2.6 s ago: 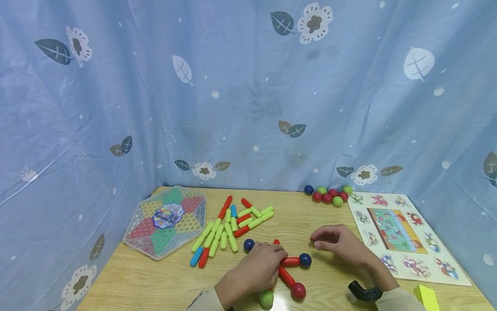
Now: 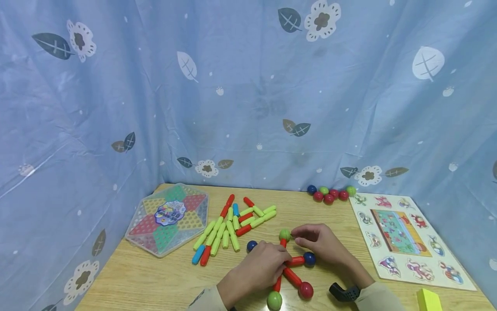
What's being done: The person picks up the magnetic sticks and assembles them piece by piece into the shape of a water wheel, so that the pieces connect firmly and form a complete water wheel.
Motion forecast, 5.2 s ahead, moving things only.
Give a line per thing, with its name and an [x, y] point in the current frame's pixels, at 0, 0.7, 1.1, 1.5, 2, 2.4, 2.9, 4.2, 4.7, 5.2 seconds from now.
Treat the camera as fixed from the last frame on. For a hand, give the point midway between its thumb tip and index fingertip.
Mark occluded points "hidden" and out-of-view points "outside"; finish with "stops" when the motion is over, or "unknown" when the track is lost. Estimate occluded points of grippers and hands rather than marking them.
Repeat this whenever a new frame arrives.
magnetic water wheel assembly: [281, 263] [283, 260] [285, 260] [285, 261] [285, 260] [284, 260] [284, 261] [295, 257] [300, 254] [301, 254]
red magnetic stick: [205, 256] [205, 256] [205, 256] [205, 256] [203, 254] [212, 248] [253, 254] [275, 274] [286, 276] [286, 276]
left hand: [291, 269] [290, 260] [227, 259] [209, 259] [202, 258] [217, 253] [256, 253] [269, 260] [241, 245] [240, 244]
right hand: [295, 238] [304, 251] [306, 253] [306, 253] [306, 253] [305, 251] [276, 264] [291, 263] [314, 252] [315, 253]

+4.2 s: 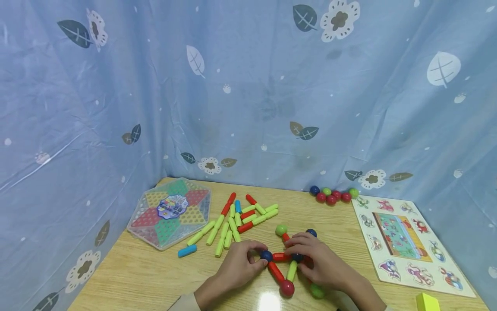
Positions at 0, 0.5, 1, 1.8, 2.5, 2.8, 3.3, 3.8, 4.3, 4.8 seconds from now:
magnetic water wheel assembly: [296, 257] [301, 253] [302, 253] [301, 253] [301, 254] [300, 255] [304, 253] stops
green magnetic ball: [281, 231] [280, 232] [280, 232] [280, 232] [277, 234] [275, 236] [273, 245] [278, 264] stops
red magnetic stick: [276, 272] [286, 275] [286, 275] [286, 275] [288, 277] [288, 279] [303, 282] [322, 278] stops
yellow magnetic stick: [235, 234] [238, 238] [241, 241] [268, 237] [274, 246] [275, 248] [279, 261] [293, 274] stops
left hand: [270, 259] [242, 242] [241, 241] [271, 240] [275, 241] [277, 242] [279, 246] [279, 264] [252, 233] [251, 231]
right hand: [292, 262] [315, 252] [316, 253] [298, 251] [288, 256] [288, 256] [296, 258] [320, 247] [325, 244] [325, 244]

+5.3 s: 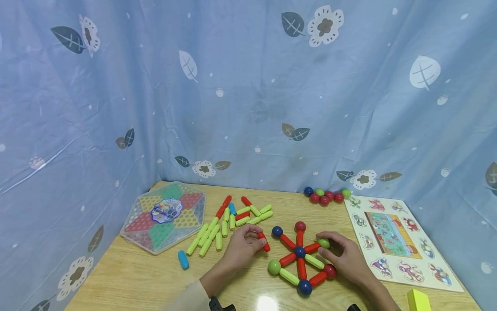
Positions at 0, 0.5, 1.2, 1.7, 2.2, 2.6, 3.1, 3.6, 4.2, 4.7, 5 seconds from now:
green magnetic ball: [274, 267] [275, 269] [277, 273] [278, 273] [281, 276] [289, 276] [304, 282] [300, 286] stops
red magnetic stick: [318, 279] [318, 281] hidden hidden hidden hidden hidden [321, 255] stops
yellow magnetic stick: [289, 276] [291, 278] [294, 280] [295, 281] [298, 282] [306, 276] [318, 276] [313, 278] stops
red magnetic stick: [264, 242] [273, 250] [275, 254] [275, 254] [277, 259] [280, 261] [289, 271] [285, 275] stops
yellow magnetic stick: [254, 221] [254, 221] [254, 221] [254, 221] [254, 221] [254, 221] [254, 221] [254, 221] [256, 227] [257, 233] [267, 247]
left hand: [266, 239] [276, 245] [277, 244] [278, 245] [278, 247] [277, 246] [272, 253] [256, 222] [256, 221] [259, 228] [269, 240]
right hand: [319, 244] [304, 247] [289, 259] [290, 259] [291, 260] [297, 254] [320, 243] stops

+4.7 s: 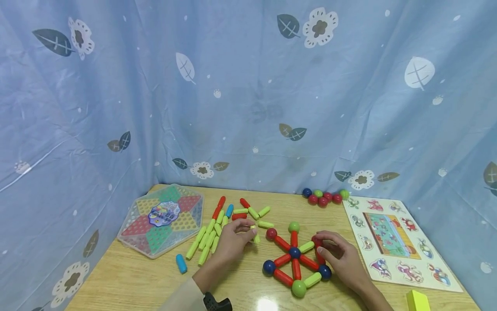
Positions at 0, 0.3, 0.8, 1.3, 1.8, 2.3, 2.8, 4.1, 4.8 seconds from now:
green magnetic ball: [299, 289] [299, 289] [302, 292] [304, 293] [306, 295] [313, 292] [332, 280] stops
red magnetic stick: [320, 257] [320, 257] hidden hidden hidden hidden [314, 236] stops
yellow magnetic stick: [312, 280] [312, 280] [312, 284] hidden hidden hidden [329, 259] [330, 268] [330, 268]
red magnetic stick: [283, 277] [283, 277] [287, 281] [287, 283] [288, 284] [295, 285] [316, 284] stops
yellow magnetic stick: [256, 235] [265, 249] [270, 255] [270, 256] [271, 259] [273, 263] [287, 275] stops
yellow magnetic stick: [266, 225] [266, 225] [266, 225] [266, 225] [266, 225] [266, 225] [266, 225] [264, 226] [272, 251]
left hand: [258, 230] [268, 242] [273, 245] [272, 245] [272, 247] [272, 246] [275, 262] [268, 229] [275, 243]
right hand: [319, 243] [319, 243] [296, 253] [283, 259] [284, 260] [287, 261] [311, 249] [317, 245] [317, 244]

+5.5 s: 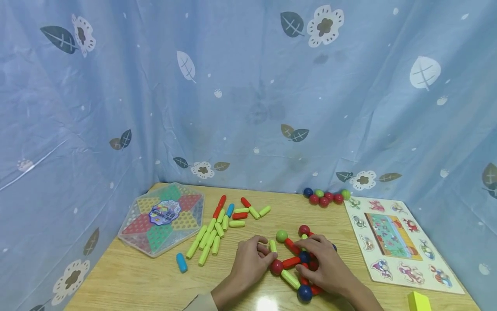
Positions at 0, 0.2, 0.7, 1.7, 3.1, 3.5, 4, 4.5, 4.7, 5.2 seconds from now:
magnetic water wheel assembly: [304, 257] [304, 257] [304, 256] [304, 257] [304, 255] [304, 255] [294, 254] [286, 250] stops
green magnetic ball: hidden hidden hidden hidden [330, 246] [330, 247] [319, 247] [310, 243] stops
red magnetic stick: hidden hidden hidden [303, 232] [292, 232] [292, 232] [283, 231] [276, 229] stops
yellow magnetic stick: hidden hidden hidden hidden [317, 238] [317, 239] [308, 239] [300, 236] stops
yellow magnetic stick: [290, 279] [291, 279] [290, 279] [303, 286] [319, 284] [319, 284] [307, 283] [297, 278] stops
yellow magnetic stick: [273, 248] [275, 248] [276, 250] [279, 264] [290, 276] [290, 276] [278, 274] [269, 270] [270, 271] [270, 275]
yellow magnetic stick: [237, 223] [237, 223] [237, 223] [237, 223] [237, 223] [242, 227] [262, 239] [259, 242] [260, 242] [261, 247]
left hand: [275, 249] [278, 254] [277, 256] [277, 251] [241, 222] [248, 229] [264, 237] stops
right hand: [296, 257] [296, 257] [292, 256] [295, 261] [316, 243] [315, 244] [302, 245] [295, 242] stops

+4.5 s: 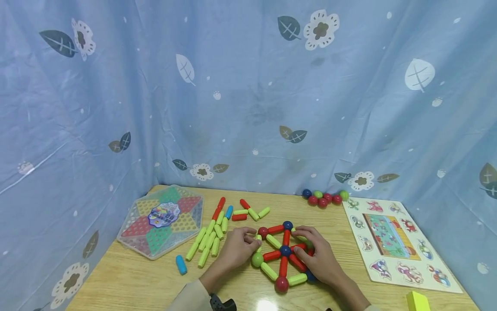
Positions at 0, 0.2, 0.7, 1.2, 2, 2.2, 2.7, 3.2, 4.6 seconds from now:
left hand: [261, 239] [262, 239] [263, 239] [261, 238] [260, 240] [260, 240] [262, 239] [272, 246] [185, 268]

